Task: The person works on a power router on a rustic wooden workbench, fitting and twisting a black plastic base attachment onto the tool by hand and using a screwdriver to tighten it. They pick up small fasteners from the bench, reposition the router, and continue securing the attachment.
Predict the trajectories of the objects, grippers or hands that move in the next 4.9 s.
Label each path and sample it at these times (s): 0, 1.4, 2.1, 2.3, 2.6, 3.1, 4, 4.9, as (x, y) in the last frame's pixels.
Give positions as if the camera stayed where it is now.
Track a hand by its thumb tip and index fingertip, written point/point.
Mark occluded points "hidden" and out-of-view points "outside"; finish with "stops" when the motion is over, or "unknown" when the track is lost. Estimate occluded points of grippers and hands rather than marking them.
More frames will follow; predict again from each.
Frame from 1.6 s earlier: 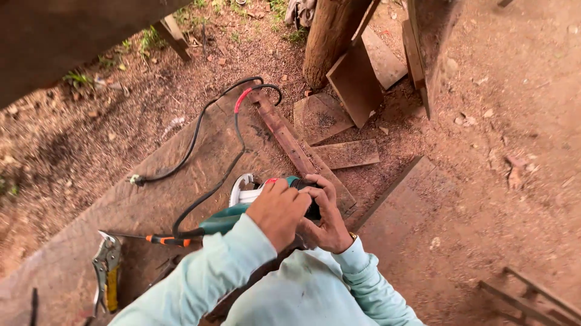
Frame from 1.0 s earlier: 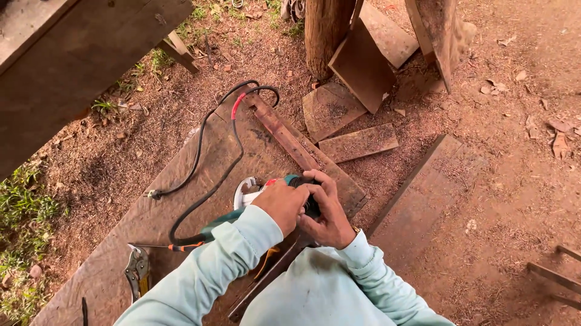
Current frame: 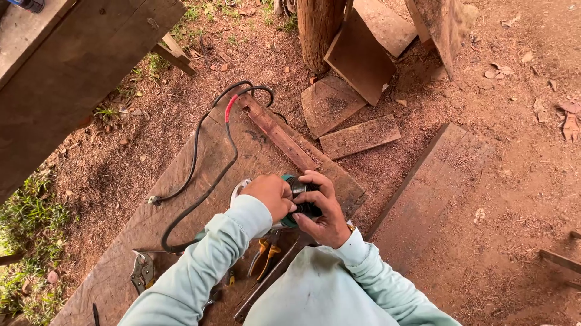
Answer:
right hand: (296, 216)/(297, 201) (292, 230)/(307, 175) stops

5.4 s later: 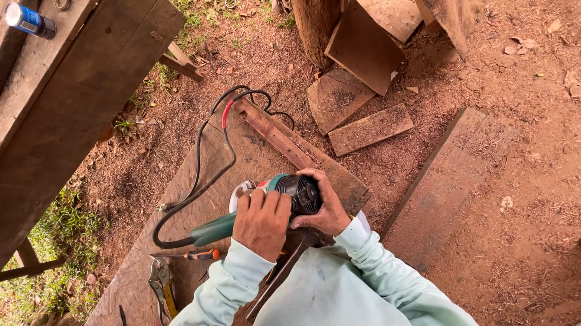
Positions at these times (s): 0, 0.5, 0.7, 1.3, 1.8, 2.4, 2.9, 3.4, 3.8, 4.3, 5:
green power router with black cap: (290, 193) (289, 194) (289, 193) (291, 195) (295, 196) (268, 208) (246, 214) (235, 222) (232, 219) (241, 219) (239, 217)
left hand: (289, 212)/(283, 204) (287, 215)/(283, 209) (289, 212)/(280, 212) (295, 211)/(285, 205) (292, 217)/(287, 211) (255, 225)/(248, 212) (229, 235)/(225, 222) (215, 242)/(212, 233) (216, 233)/(219, 227) (221, 228)/(228, 223) (222, 234)/(221, 224)
right hand: (292, 229)/(301, 173) (291, 229)/(301, 173) (292, 230)/(301, 174) (294, 230)/(303, 174) (301, 233)/(302, 176) (268, 238)/(275, 187) (245, 244)/(239, 201) (263, 226)/(251, 210) (260, 227)/(242, 211) (262, 227)/(246, 212) (265, 225)/(247, 213)

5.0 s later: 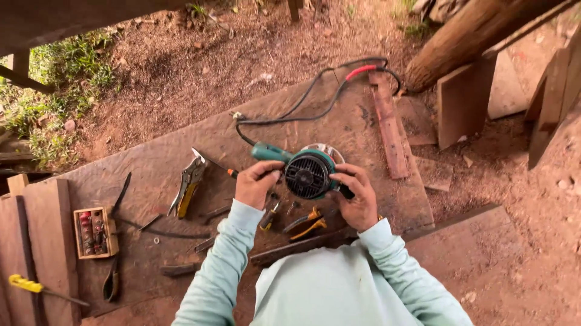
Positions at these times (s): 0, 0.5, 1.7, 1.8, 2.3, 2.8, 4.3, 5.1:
green power router with black cap: (310, 172) (304, 178) (295, 180) (294, 180) (295, 181) (304, 184) (300, 163) (309, 160)
small dark-handled screwdriver: hidden hidden hidden hidden hidden hidden (333, 198) (327, 180)
left hand: (277, 173)/(280, 163) (281, 190)/(283, 177) (285, 192)/(290, 177) (282, 191)/(287, 184) (285, 191)/(288, 175) (276, 184)/(274, 178) (291, 202)/(291, 193) (305, 188)/(304, 167)
right hand: (329, 195)/(332, 176) (308, 205)/(321, 167) (319, 213)/(335, 171) (321, 213)/(337, 171) (321, 214)/(338, 173) (324, 212)/(339, 173) (319, 201)/(320, 193) (319, 178)/(324, 171)

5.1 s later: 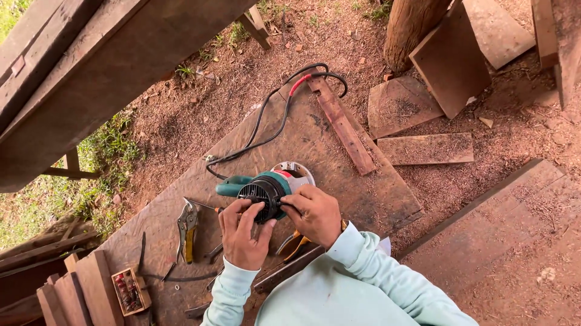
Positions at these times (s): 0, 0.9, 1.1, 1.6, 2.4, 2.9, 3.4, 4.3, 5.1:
small dark-handled screwdriver: (292, 207) (291, 211) (291, 211) (290, 212) (293, 211) (295, 208) (295, 208) (295, 211) (311, 197)
left hand: (273, 223)/(260, 204) (270, 224)/(261, 206) (271, 224)/(261, 207) (270, 224)/(260, 207) (273, 221)/(257, 194) (276, 222)/(263, 184) (274, 219)/(264, 182) (275, 222)/(265, 186) (266, 216)/(245, 178)
right hand: (283, 208)/(285, 200) (281, 212)/(284, 203) (281, 212)/(284, 205) (280, 212)/(282, 203) (283, 215)/(284, 205) (284, 212)/(287, 202) (285, 211)/(287, 200) (285, 214)/(287, 204) (301, 201)/(300, 192)

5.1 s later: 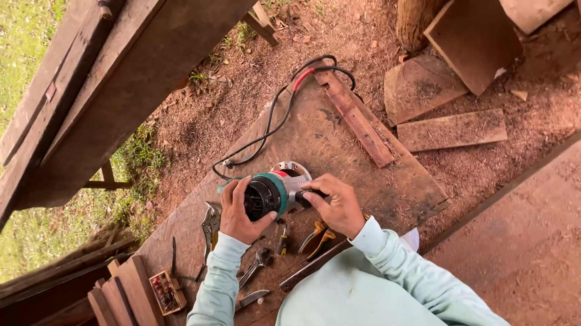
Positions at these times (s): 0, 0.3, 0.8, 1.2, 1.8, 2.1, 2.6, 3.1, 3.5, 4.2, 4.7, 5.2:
green power router with black cap: (269, 194) (267, 193) (260, 195) (255, 195) stops
small dark-handled screwdriver: (315, 192) (324, 189) (275, 210) (266, 211) (261, 208) (260, 207) (259, 207) (258, 207) (258, 208) (260, 208) (259, 207) (258, 200)
left hand: (273, 215)/(248, 179) (278, 211)/(245, 179) (271, 220)/(237, 184) (264, 223)/(234, 186) (257, 219)/(231, 183) (256, 218)/(232, 183) (255, 216)/(233, 181) (256, 217)/(233, 180) stops
right hand: (305, 197)/(303, 188) (314, 195)/(312, 183) (268, 217)/(264, 204) (260, 215)/(258, 206) (255, 213)/(251, 204) (253, 212)/(248, 204) (251, 214)/(246, 205) (248, 216)/(246, 207) (249, 214)/(247, 206) (251, 213)/(246, 204) (251, 216)/(246, 202) (250, 213)/(241, 196)

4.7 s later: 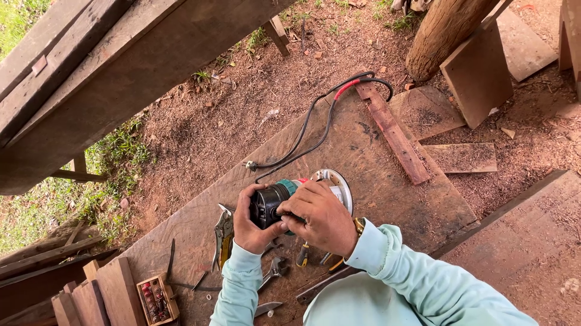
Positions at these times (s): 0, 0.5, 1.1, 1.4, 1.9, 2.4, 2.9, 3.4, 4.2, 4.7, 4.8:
green power router with black cap: (279, 202) (280, 203) (284, 205) (293, 206) (303, 204) (295, 210) (295, 210) (302, 210) stops
small dark-handled screwdriver: (295, 217) (295, 210) (302, 209) (319, 217) (338, 228) (334, 220) (343, 248) (344, 217) (333, 223) stops
left hand: (289, 227)/(263, 186) (291, 228)/(265, 187) (299, 228)/(270, 188) (309, 225)/(276, 189) (317, 223)/(284, 192) (294, 246)/(289, 235) (322, 262)/(317, 254) (316, 234)/(281, 201) (317, 237)/(291, 199) stops
right hand: (285, 225)/(283, 211) (285, 222)/(279, 204) (292, 217)/(294, 206) (312, 219)/(311, 211) (326, 232)/(320, 214) (327, 231)/(324, 213) (333, 254)/(330, 245) (334, 224)/(333, 210) (321, 227)/(318, 213) stops

